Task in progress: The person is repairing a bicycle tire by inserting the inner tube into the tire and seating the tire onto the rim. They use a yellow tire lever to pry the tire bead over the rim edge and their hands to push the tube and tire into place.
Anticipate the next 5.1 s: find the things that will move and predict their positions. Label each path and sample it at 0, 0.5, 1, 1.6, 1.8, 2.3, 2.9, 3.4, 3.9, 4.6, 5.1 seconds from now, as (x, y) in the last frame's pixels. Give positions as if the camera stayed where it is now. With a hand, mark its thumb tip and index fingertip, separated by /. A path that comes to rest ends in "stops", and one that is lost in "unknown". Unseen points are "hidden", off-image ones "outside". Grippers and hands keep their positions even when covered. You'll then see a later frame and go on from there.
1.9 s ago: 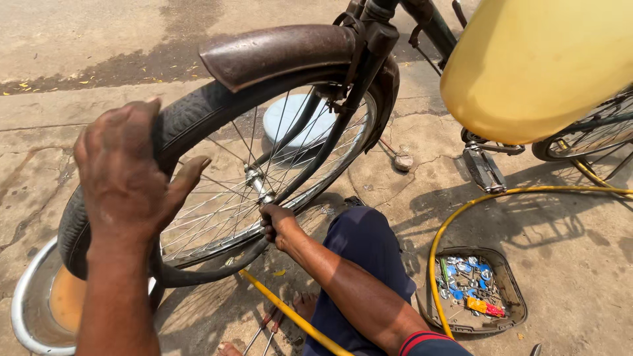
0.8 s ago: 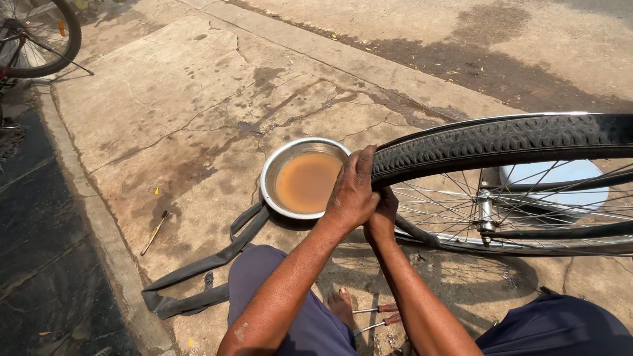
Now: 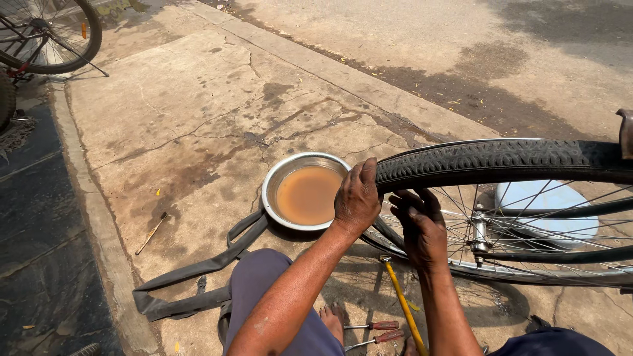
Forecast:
bicycle front wheel with black tire: (479, 216) (483, 220) (482, 224) (520, 223) (535, 227) (514, 244) (488, 221) (496, 228) (501, 230) (491, 220) (495, 218)
black rubber inner tube: (391, 233) (391, 239) (409, 245) (455, 219) (524, 268) (488, 267) (445, 219) (445, 219) (445, 219) (411, 197) (417, 197)
left hand: (372, 185)/(372, 159) (369, 181)/(372, 161) (363, 182)/(369, 158) (521, 173)/(540, 129) (536, 152)/(552, 129) (555, 192)/(549, 147) (371, 202)/(349, 172) (368, 193)/(355, 186) (394, 180)/(377, 159) (388, 200)/(379, 172) (383, 214)/(381, 171)
right hand: (407, 212)/(408, 188) (450, 203)/(440, 169) (559, 199)/(555, 180) outside outside (626, 188)/(621, 180) (479, 264)/(473, 267) (477, 253)/(476, 263) (469, 262)/(465, 266) (380, 217)/(374, 221) (382, 230)/(374, 227)

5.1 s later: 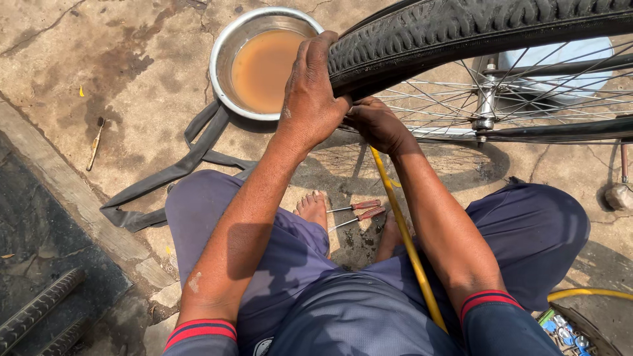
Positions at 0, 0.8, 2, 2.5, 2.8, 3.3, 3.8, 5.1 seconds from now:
bicycle front wheel with black tire: (487, 84) (487, 84) (502, 104) (500, 102) (503, 108) (506, 105) (501, 112) (547, 97)
black rubber inner tube: (371, 89) (377, 89) (395, 106) (404, 114) (413, 121) (437, 141) (478, 207) hidden
left hand: (342, 99)/(332, 34) (344, 94)/(330, 29) (353, 108)/(346, 37) (348, 104)/(337, 26) (349, 110)/(341, 29) (344, 80)/(335, 36) (350, 68)/(333, 36) outside
right hand: (347, 114)/(337, 110) (322, 133)/(325, 124) (338, 114)/(332, 112) (328, 130)/(325, 118) (345, 126)/(338, 109) (396, 97)/(389, 72) (442, 82)/(416, 36) outside

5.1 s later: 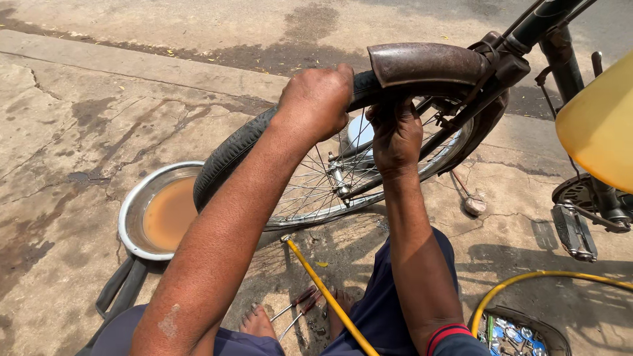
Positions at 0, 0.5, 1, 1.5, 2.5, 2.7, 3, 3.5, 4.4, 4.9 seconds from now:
bicycle front wheel with black tire: (337, 166) (324, 170) (319, 169) (318, 177) (302, 181) (301, 181) (306, 185) (333, 173) (345, 164) (357, 151)
black rubber inner tube: hidden hidden (262, 159) (261, 162) hidden hidden hidden hidden hidden (318, 113)
left hand: (337, 107)/(335, 83) (324, 111)/(318, 82) (235, 167)/(201, 145) (242, 162)/(211, 146) (234, 184)/(220, 163) (232, 165)/(214, 152) (238, 157)/(208, 146) (234, 188)/(188, 180) (285, 116)/(262, 92) (264, 123)/(245, 112)
right hand: (411, 96)/(394, 89) (386, 107)/(377, 102) (277, 170)/(261, 148) (284, 166)/(256, 146) (234, 160)/(260, 120) (234, 164)/(243, 127) (272, 224)/(271, 212) (343, 203)/(342, 206) (333, 207)/(341, 217) (325, 122)/(304, 108)

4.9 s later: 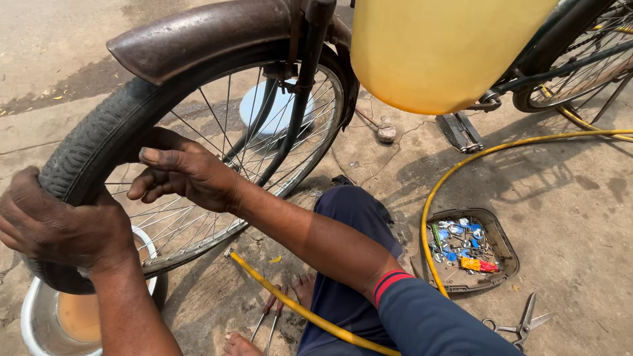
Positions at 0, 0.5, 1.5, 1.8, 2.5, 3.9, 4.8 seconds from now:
bicycle front wheel with black tire: (220, 163) (211, 160) (199, 196) (183, 206) (189, 210) (173, 214) (183, 209)
left hand: (88, 183)/(47, 185) (97, 174)/(51, 176) (101, 164)/(86, 148) (106, 166)/(90, 149) (67, 226)/(2, 227) (73, 236)/(40, 214) (85, 237)/(56, 240)
right hand: (151, 157)/(129, 146) (172, 133)/(139, 138) (154, 162)/(161, 140) (42, 133)/(94, 107) (112, 244)/(96, 225) (61, 217)/(46, 156) (49, 217)/(46, 162)

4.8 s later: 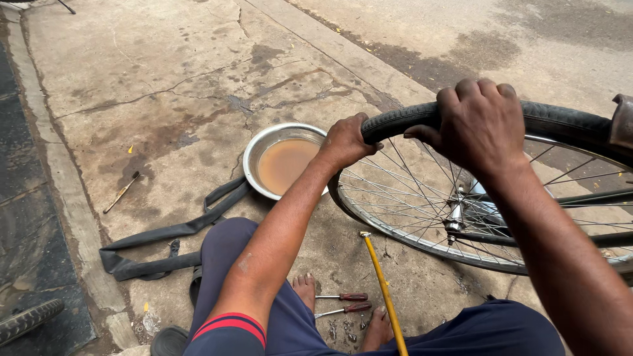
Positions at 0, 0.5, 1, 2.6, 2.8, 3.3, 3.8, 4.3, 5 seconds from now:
bicycle front wheel with black tire: (456, 200) (462, 208) (466, 202) hidden hidden (467, 195) (487, 202) (495, 207) (493, 205)
metal tire lever with red handle: (342, 297) (342, 297) (342, 297) (339, 305) (364, 284) (420, 230) (435, 206) (431, 195) (357, 185)
left hand: (381, 150)/(368, 136) (418, 150)/(408, 104) (461, 141)/(441, 107) unknown
right hand: (415, 130)/(449, 105) (387, 169)/(384, 152) (391, 167)/(375, 157) (346, 316)/(347, 309) (370, 298)/(373, 295) (415, 243)/(401, 241) (415, 213)/(403, 206) (408, 185)/(389, 182) (317, 185)/(313, 189)

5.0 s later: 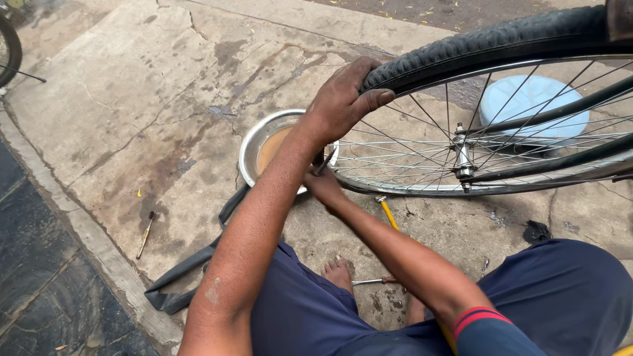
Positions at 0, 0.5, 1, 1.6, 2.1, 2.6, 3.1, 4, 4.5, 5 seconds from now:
bicycle front wheel with black tire: (462, 136) (470, 132) (472, 133) (472, 131) (458, 137) (457, 132) (451, 134) (439, 139) (437, 140) (430, 142)
metal tire lever with red handle: (321, 167) (366, 168) (367, 168) (268, 172) (348, 205) (355, 174) (359, 180) (366, 190) (359, 186) (352, 185)
left hand: (393, 96)/(377, 75) (351, 125)/(337, 101) (349, 128)/(338, 111) (348, 129)/(338, 113) (345, 124)/(337, 123) (335, 132)/(332, 128) (340, 123)/(335, 124) (340, 139)/(336, 133) (339, 143)/(334, 134) (337, 134)/(331, 138)
right hand: (298, 174)/(297, 178) (367, 178)/(364, 168) (366, 174)/(359, 166) (265, 165)/(259, 160) (356, 217)/(350, 208) (356, 182)/(353, 175) (283, 196)/(281, 201) (374, 199)/(378, 193) (376, 194)/(380, 189) (366, 187)/(361, 184)

